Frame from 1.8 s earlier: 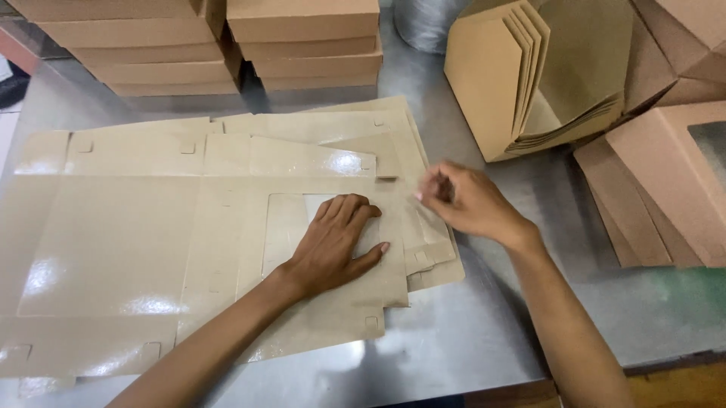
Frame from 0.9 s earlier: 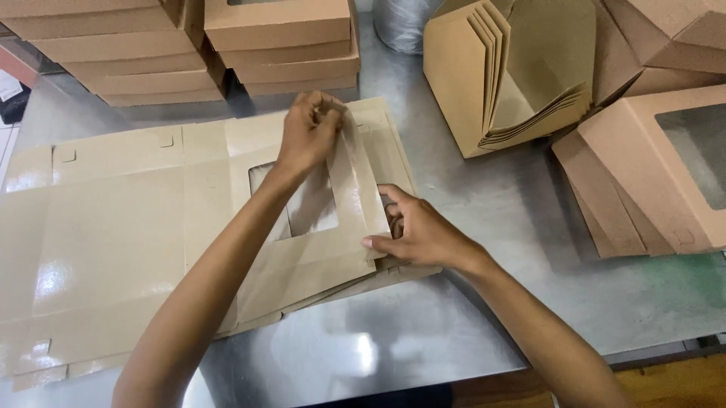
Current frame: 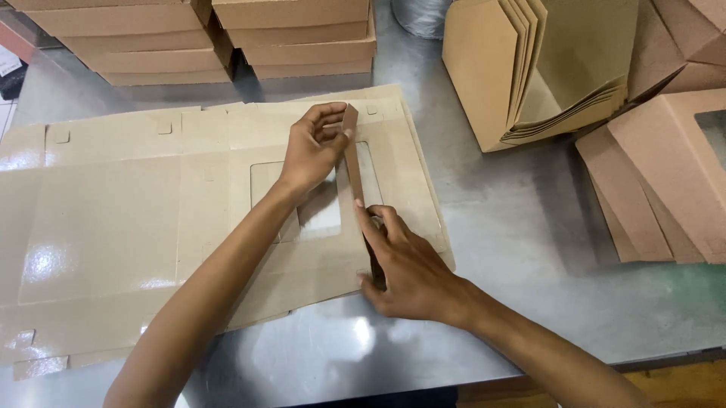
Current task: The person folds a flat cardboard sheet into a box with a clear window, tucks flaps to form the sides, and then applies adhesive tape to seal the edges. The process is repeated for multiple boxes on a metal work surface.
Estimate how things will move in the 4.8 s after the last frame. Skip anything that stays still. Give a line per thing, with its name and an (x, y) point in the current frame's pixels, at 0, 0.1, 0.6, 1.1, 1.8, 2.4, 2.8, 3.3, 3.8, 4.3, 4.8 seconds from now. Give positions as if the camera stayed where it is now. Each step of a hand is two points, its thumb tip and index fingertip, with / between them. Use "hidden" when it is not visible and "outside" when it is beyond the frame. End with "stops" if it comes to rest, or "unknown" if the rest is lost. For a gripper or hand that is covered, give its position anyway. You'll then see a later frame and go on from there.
left hand: (349, 133)/(344, 104) (349, 132)/(341, 104) (343, 182)/(346, 164) (347, 226)/(356, 197) (350, 242)/(355, 197) stops
right hand: (368, 283)/(358, 206) (380, 271)/(354, 210) (377, 265)/(346, 233) (356, 256)/(356, 238) (359, 251)/(365, 223) (364, 253)/(374, 230) (352, 256)/(369, 226) (366, 251)/(371, 223) (356, 255)/(366, 224) stops

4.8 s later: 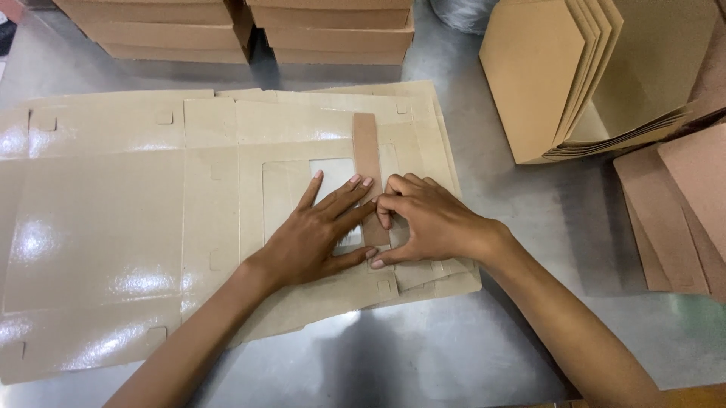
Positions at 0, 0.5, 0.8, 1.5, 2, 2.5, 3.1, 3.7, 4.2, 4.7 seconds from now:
left hand: (372, 255)/(379, 206) (361, 159)/(359, 102) (356, 155)/(372, 131) (371, 190)/(364, 163) (373, 188)/(366, 162) (373, 188)/(367, 163) (374, 188)/(369, 164) (374, 189)/(369, 164) (372, 188)/(369, 164) (386, 194)/(372, 154)
right hand: (380, 267)/(390, 233) (379, 272)/(395, 235) (379, 274)/(396, 235) (378, 142)/(390, 145) (370, 145)/(391, 140) (354, 140)/(388, 138) (375, 141)/(389, 134) (355, 141)/(387, 134) (378, 143)/(388, 134) (362, 134)/(386, 130)

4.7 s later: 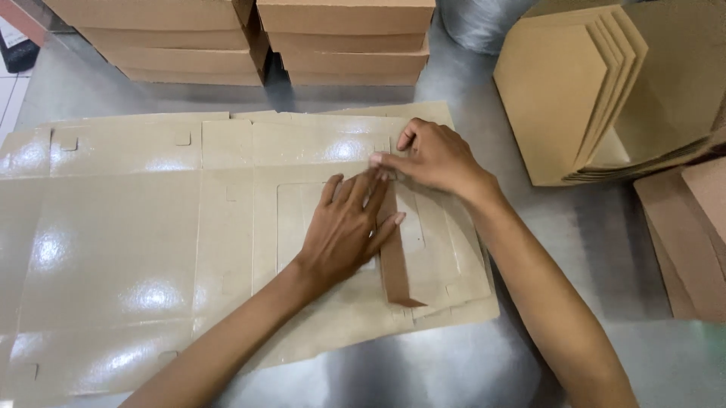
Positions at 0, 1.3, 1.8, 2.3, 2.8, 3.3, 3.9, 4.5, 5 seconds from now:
flat cardboard box blank with clear window: (197, 241) (217, 252) (221, 249) (222, 251) (222, 248) (226, 248) (254, 240) (250, 236) (249, 233)
left hand: (402, 217)/(388, 176) (437, 346)/(445, 296) (436, 325)/(437, 307) (443, 317)/(436, 310) (434, 297)/(443, 306) (447, 310)/(458, 311) (436, 335)/(448, 286) (389, 301)/(401, 273) (371, 263)/(363, 224)
right hand: (377, 156)/(401, 151) (419, 161)/(418, 148) (431, 173)/(434, 166) (433, 182)/(421, 175) (424, 176)/(418, 168) (426, 156)/(422, 148) (452, 138)/(453, 113) (443, 244)/(439, 248) (454, 270)/(453, 251)

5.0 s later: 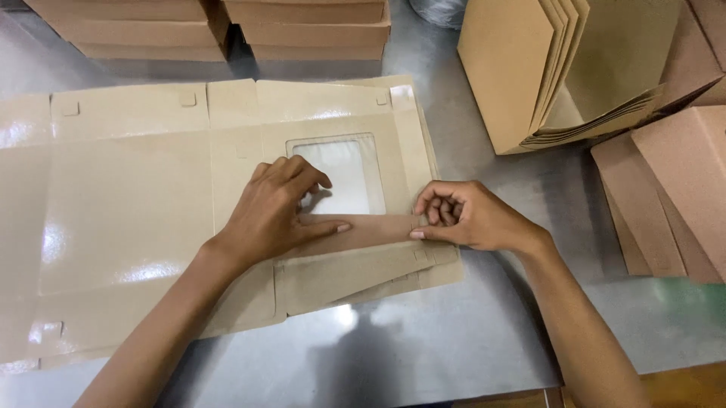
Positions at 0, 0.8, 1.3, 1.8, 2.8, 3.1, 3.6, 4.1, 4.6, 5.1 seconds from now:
left hand: (336, 227)/(328, 190) (311, 225)/(299, 180) stops
right hand: (417, 231)/(416, 214) (399, 243)/(414, 199) (329, 252)/(348, 204) (274, 261)/(305, 219) (409, 239)/(438, 232) (391, 239)/(417, 229) (336, 246)/(361, 231) (276, 259)/(318, 235) (370, 246)/(404, 232) (403, 238)/(444, 232)

